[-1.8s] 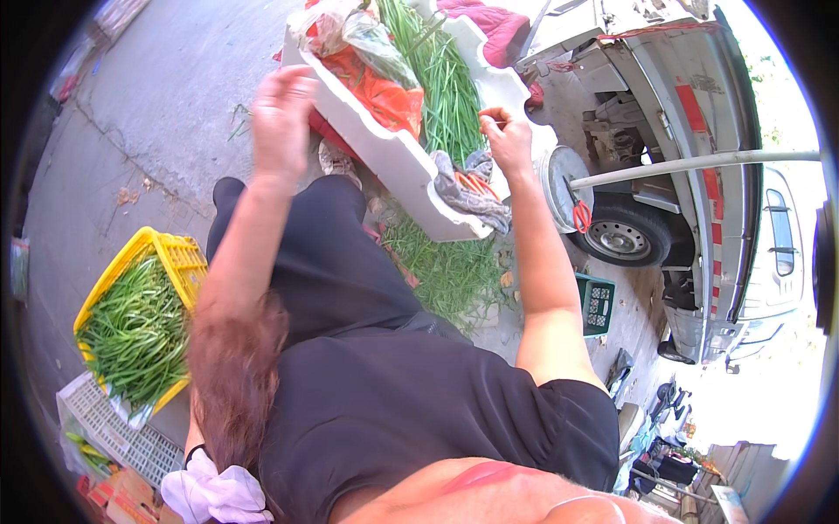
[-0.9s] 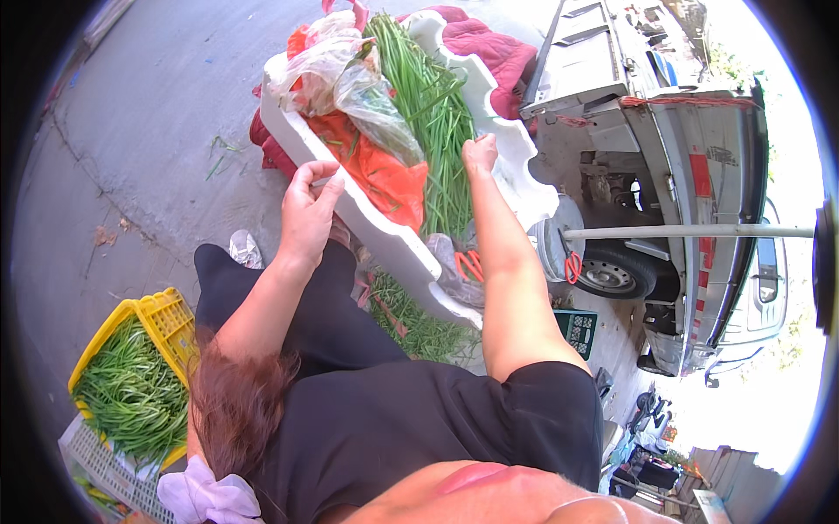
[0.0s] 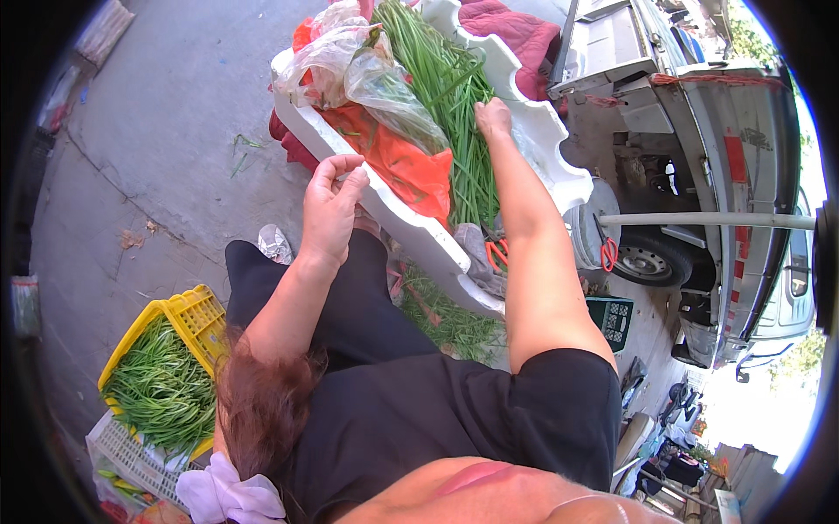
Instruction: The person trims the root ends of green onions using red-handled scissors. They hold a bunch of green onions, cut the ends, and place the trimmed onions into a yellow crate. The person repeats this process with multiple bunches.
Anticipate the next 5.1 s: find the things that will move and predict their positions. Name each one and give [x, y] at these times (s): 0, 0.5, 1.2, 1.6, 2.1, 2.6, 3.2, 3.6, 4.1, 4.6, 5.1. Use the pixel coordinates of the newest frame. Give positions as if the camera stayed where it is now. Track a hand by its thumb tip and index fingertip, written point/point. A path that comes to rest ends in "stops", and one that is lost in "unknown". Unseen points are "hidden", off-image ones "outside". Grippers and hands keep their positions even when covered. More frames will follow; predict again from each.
bunch of green onions: hidden hidden hidden hidden hidden [432, 53] [434, 72] [466, 98] [472, 91] [615, 170] [556, 260]
loose green onion stalks: hidden [504, 152] [533, 173] [460, 82] [464, 81] hidden hidden hidden hidden hidden hidden
right hand: [479, 102]/[490, 107] [515, 110]/[511, 112] [553, 128]/[559, 139] [470, 72]/[489, 83] [481, 56]/[492, 61] [386, 33]/[443, 6] [415, 28]/[420, 18] [439, 54]/[435, 45] [453, 55]/[461, 46] [667, 148]/[684, 144] [602, 376]/[612, 314]

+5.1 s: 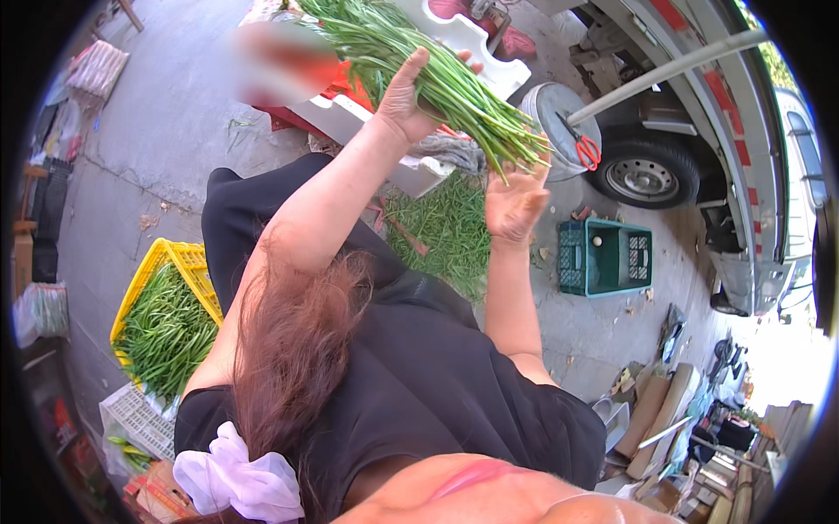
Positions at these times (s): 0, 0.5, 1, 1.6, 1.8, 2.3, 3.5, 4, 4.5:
bunch of green onions: [426, 72] [413, 66] [390, 50] [382, 94] [355, 79] [337, 67] [412, 85] [404, 81] [404, 77]
red-handled scissors: [441, 133] [441, 133] [441, 133] [441, 133] [441, 133] [440, 106] [494, 207] [475, 213] [481, 216]
left hand: [423, 46]/[451, 45] [460, 83]/[453, 51] [434, 77]/[440, 73] [406, 106]/[411, 89] [372, 74]/[380, 57] [334, 51]/[347, 34] [438, 82]/[438, 69] [419, 64]/[420, 61] [429, 71]/[420, 48]
right hand: [547, 192]/[545, 136] [584, 182]/[562, 160] [415, 168]/[438, 129] [417, 156]/[429, 123] [463, 120]/[467, 116] [455, 107]/[451, 92] [480, 188]/[476, 191] [451, 207]/[474, 195] [459, 202]/[471, 199]

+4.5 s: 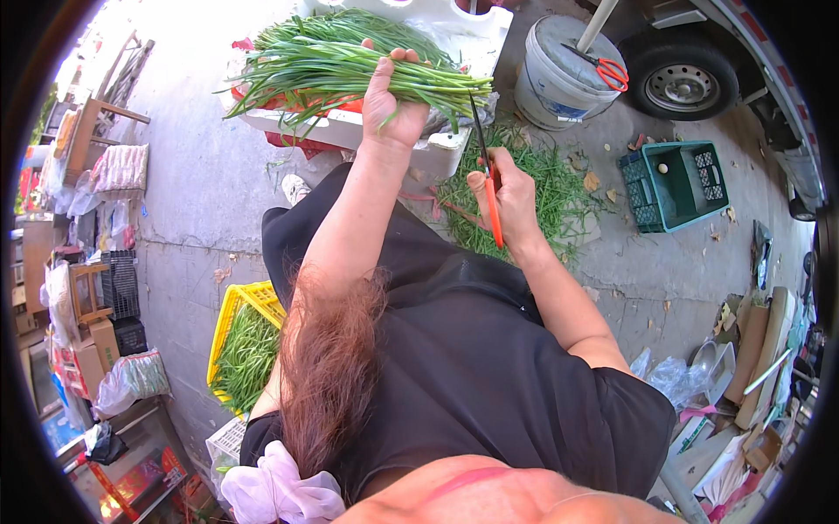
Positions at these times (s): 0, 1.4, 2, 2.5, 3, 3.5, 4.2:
bunch of green onions: [367, 75] [383, 84] [326, 109] [325, 105] [352, 101] [371, 103] [356, 103]
red-handled scissors: [488, 177] [508, 175] [449, 76] [405, 97] [405, 97] [405, 97] [466, 77]
single green onion: hidden hidden hidden hidden [405, 40] [408, 106] [395, 103]
left hand: [384, 59]/[369, 42] [421, 91]/[421, 63] [334, 112]/[347, 85] [336, 110]/[353, 83] [375, 103]/[377, 86] [397, 102]/[391, 86] [388, 102]/[392, 96]
right hand: [467, 170]/[484, 162] [506, 169]/[517, 168] [484, 66]/[491, 63] [440, 73]/[442, 77] [405, 41]/[409, 39] [442, 70]/[447, 67] [502, 90]/[502, 64]

